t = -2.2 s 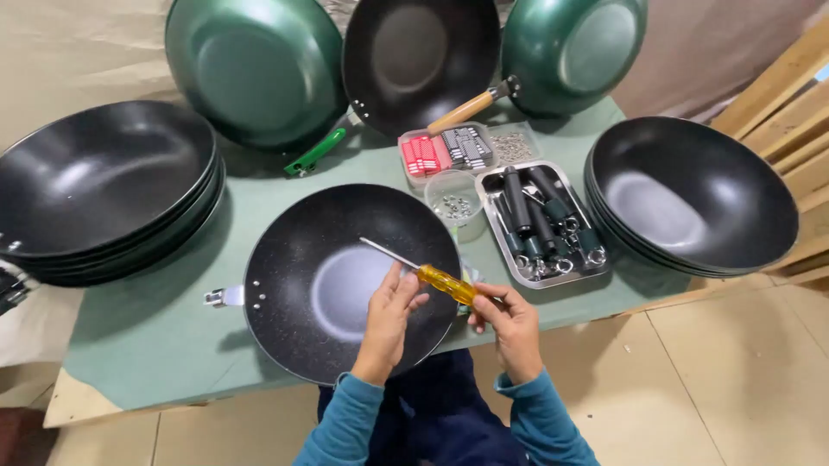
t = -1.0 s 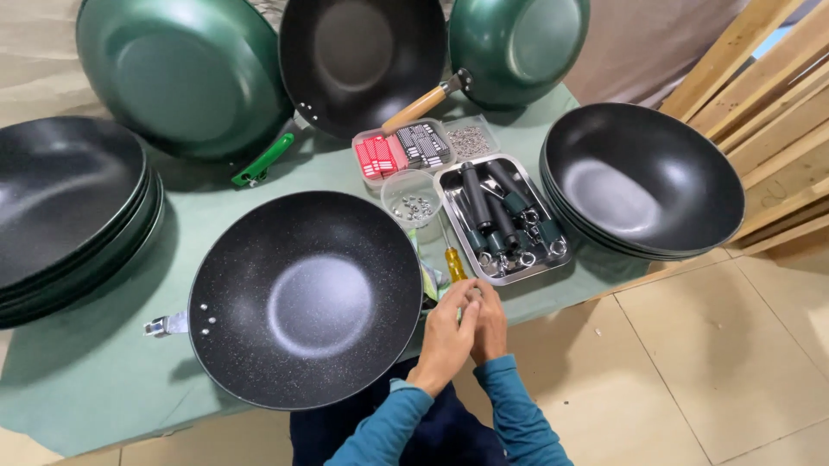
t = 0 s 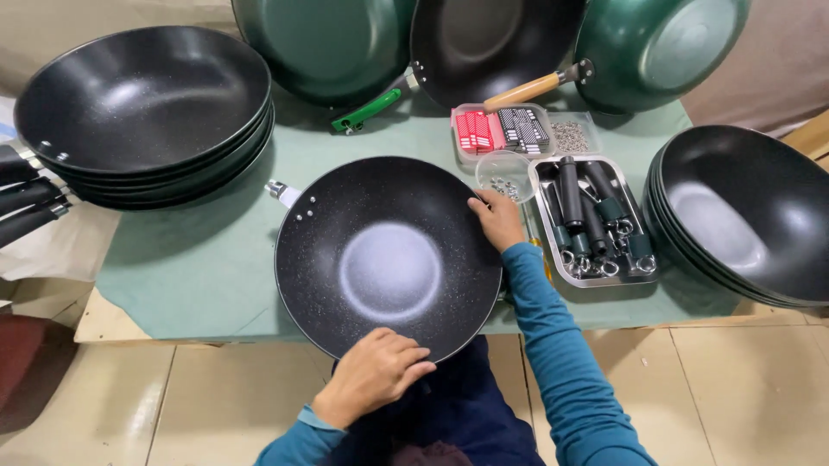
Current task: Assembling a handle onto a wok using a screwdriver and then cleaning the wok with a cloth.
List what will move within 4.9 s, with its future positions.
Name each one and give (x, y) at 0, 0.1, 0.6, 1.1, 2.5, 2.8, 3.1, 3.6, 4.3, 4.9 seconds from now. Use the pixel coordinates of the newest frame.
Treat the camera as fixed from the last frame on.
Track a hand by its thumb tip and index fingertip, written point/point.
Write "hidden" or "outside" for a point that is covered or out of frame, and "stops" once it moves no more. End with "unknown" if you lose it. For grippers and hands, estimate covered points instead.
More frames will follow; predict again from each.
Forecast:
black speckled wok: (389, 261) (383, 261) (367, 244) (373, 252) (363, 241) (357, 234) (351, 234) (339, 232) (336, 239) (336, 239)
left hand: (431, 365)/(425, 352) (402, 345)/(393, 340) (415, 322)/(413, 315) (323, 309)/(325, 338) (438, 332)/(426, 311) (412, 324)/(408, 311) (398, 328)/(396, 315) (394, 323)/(394, 310) (581, 281)/(587, 271) (564, 262)/(567, 253)
right hand: (474, 203)/(474, 193) (477, 210)/(478, 199) (466, 270)/(479, 250) (478, 223)/(480, 211) (463, 280)/(460, 271) (481, 298)/(478, 288) (503, 270)/(486, 257) (461, 275)/(470, 256) (586, 260)/(585, 248) (583, 246)/(602, 227)

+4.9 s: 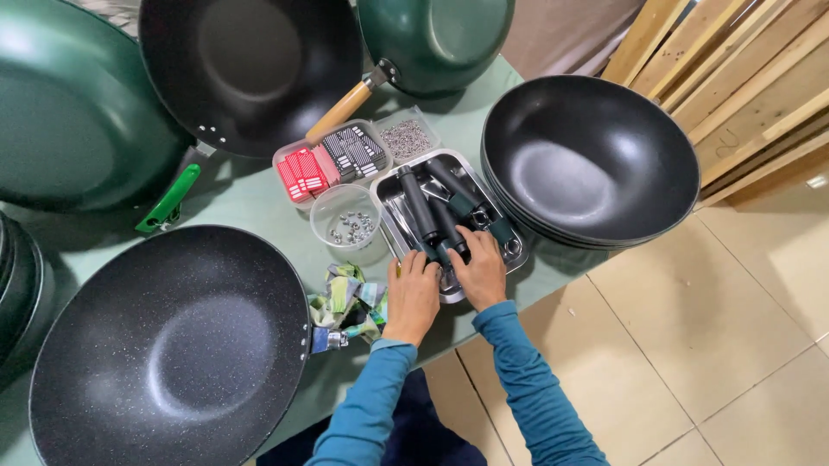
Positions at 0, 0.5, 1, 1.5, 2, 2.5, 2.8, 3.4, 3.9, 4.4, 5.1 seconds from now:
black tubular handle grip: (448, 227) (464, 246) (453, 295) (421, 345) (407, 356) (399, 365) (414, 363) (406, 366) (415, 351) (414, 348) (422, 346)
left hand: (436, 276)/(436, 265) (438, 276)/(438, 267) (415, 294)/(405, 265) (412, 384)/(380, 335) (415, 396)/(400, 357) (423, 385)/(423, 363) (412, 399)/(402, 349) (378, 369)/(381, 347) (393, 370)/(383, 341) (387, 366)/(384, 345) (399, 375)/(385, 341)
right hand: (449, 251)/(457, 226) (472, 270)/(481, 251) (487, 324)/(491, 297) (465, 348)/(456, 313) (418, 365)/(433, 307) (392, 395)/(392, 354) (424, 384)/(413, 350) (437, 395)/(425, 355) (447, 361)/(445, 330) (447, 359)/(448, 329) (457, 352)/(452, 322)

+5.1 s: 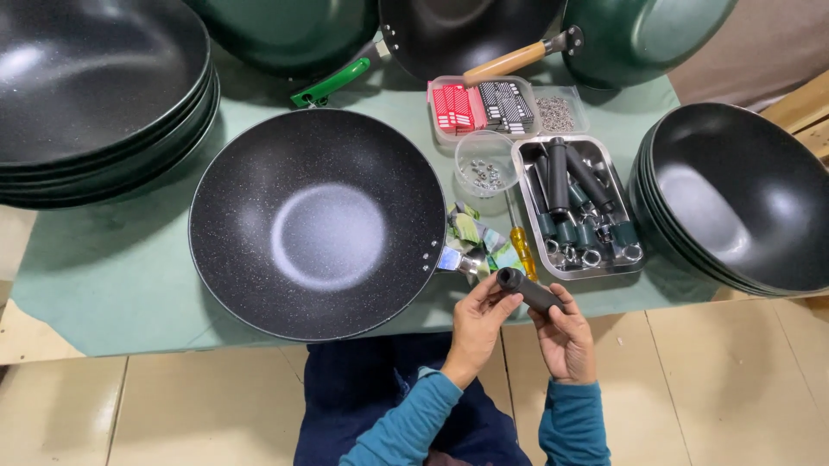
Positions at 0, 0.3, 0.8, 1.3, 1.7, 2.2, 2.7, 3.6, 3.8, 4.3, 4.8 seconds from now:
black tubular handle grip: (532, 291) (529, 289) (533, 293) (531, 291) (529, 288) (530, 282) (521, 277) (515, 279) (511, 280) (512, 278) (504, 279)
left hand: (517, 303)/(510, 271) (503, 292)/(503, 274) (472, 281)/(484, 279) (461, 267)/(476, 264) (458, 259)/(469, 277) (456, 257)/(471, 271) (444, 255)/(460, 252) (421, 261)/(448, 264) (421, 258)/(445, 264) (426, 257)/(450, 258) (490, 283)/(499, 293)
right hand: (556, 311)/(555, 285) (554, 312)/(560, 290) (555, 316)/(566, 292) (550, 314)/(563, 293) (548, 303)/(559, 287) (547, 293)/(552, 274) (540, 289)/(542, 269) (520, 292)/(527, 263) (516, 297)/(522, 267) (516, 293)/(522, 265) (525, 302)/(525, 266)

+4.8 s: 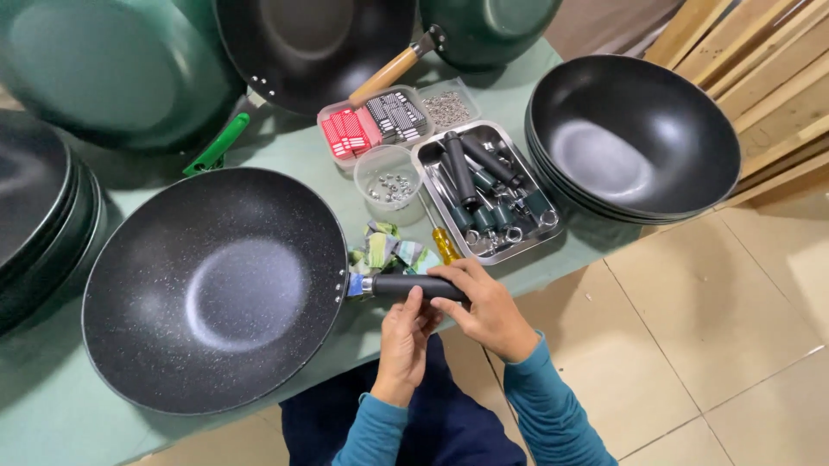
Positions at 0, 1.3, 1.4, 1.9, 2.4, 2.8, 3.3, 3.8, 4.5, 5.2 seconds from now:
green end cap with long eye bolt: (536, 203) (536, 203) (536, 203) (536, 203) hidden hidden hidden (487, 165) (538, 222) (491, 318)
left hand: (412, 294)/(426, 300) (524, 257)/(533, 236) (524, 254)/(531, 233) (513, 247)/(518, 226) (508, 248)/(507, 239) (508, 248)/(508, 242) (505, 241)/(510, 232) (515, 254)/(510, 233) (502, 290)/(509, 240) (472, 310)/(478, 291)
right hand: (442, 305)/(431, 271) (540, 221)/(553, 205) (539, 219)/(550, 207) (544, 220)/(549, 214) (507, 198)/(502, 189) (500, 182)/(504, 188) (496, 185)/(500, 184) (500, 174)/(503, 172) (543, 244)/(536, 243) (501, 337)/(488, 323)

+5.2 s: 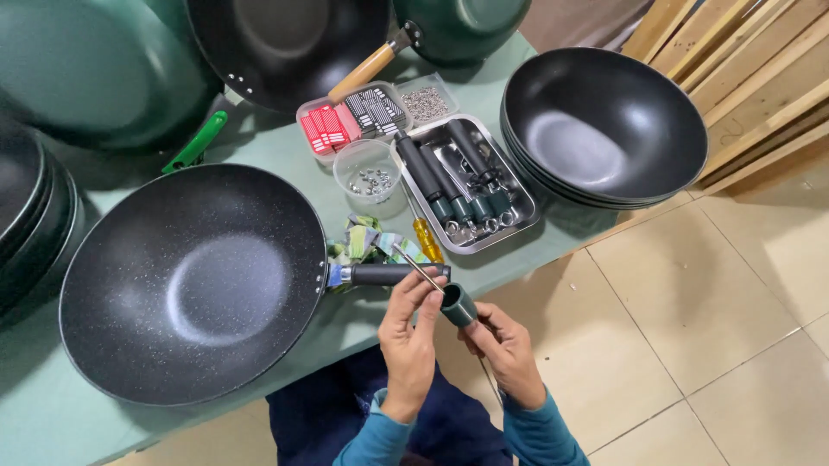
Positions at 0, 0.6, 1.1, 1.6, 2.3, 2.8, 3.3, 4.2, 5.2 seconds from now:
green end cap with long eye bolt: (457, 306) (434, 331) (462, 363) (462, 349) (454, 346) (484, 328) (502, 323) (543, 291) (521, 274)
left hand: (439, 298)/(445, 280) (399, 323)/(391, 294) (481, 390)/(451, 320) (473, 375)/(453, 319) (454, 360)/(447, 315) (493, 346)/(477, 301) (508, 344)/(494, 301) (363, 289)/(367, 271) (360, 291)/(366, 282)
right hand: (472, 326)/(460, 313) (468, 338)/(461, 326) (486, 343)/(476, 334) (492, 348)/(485, 338) (476, 368)/(476, 344) (504, 337)/(504, 319) (518, 333)/(515, 314) (563, 297)/(558, 279) (546, 279)/(538, 262)

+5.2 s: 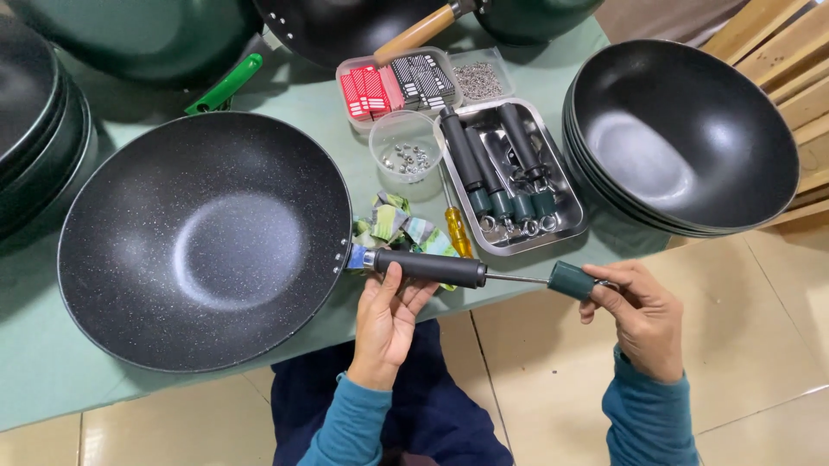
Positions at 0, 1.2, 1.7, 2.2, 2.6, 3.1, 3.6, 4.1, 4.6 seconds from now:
green end cap with long eye bolt: (571, 281) (510, 282) (511, 282) (506, 277) (522, 284) (507, 282) stops
right hand: (596, 290)/(590, 271) (530, 287)/(527, 267) (531, 286)/(528, 267) (530, 277)/(523, 256) (545, 287)/(541, 265) (529, 288)/(525, 267) (528, 286)/(523, 270) (524, 286)/(516, 272) (528, 279)/(520, 262)

